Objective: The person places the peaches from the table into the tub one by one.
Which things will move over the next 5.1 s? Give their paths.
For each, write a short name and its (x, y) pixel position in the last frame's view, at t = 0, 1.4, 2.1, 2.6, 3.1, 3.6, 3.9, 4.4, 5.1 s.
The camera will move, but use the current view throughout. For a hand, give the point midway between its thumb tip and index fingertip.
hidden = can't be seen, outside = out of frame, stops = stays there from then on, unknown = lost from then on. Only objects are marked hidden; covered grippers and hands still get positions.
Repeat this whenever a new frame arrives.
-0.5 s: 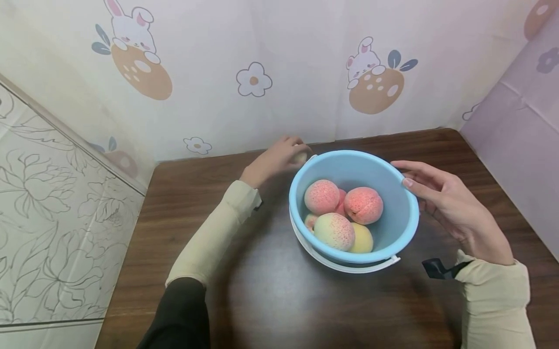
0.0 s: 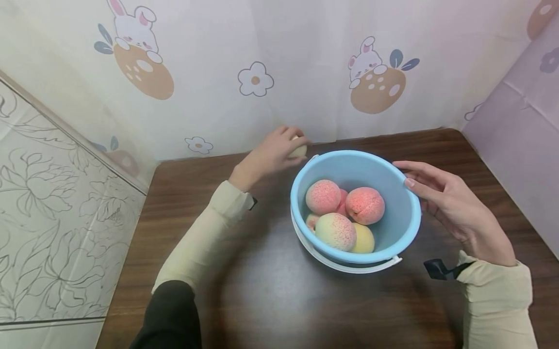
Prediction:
pale yellow peach: (296, 150) (343, 173) (357, 196) (360, 203) (360, 199) (355, 198) (355, 198) (355, 198) hidden
left hand: (316, 152) (367, 184) (382, 214) (384, 218) (382, 209) (336, 189) (314, 186) (308, 189) unknown

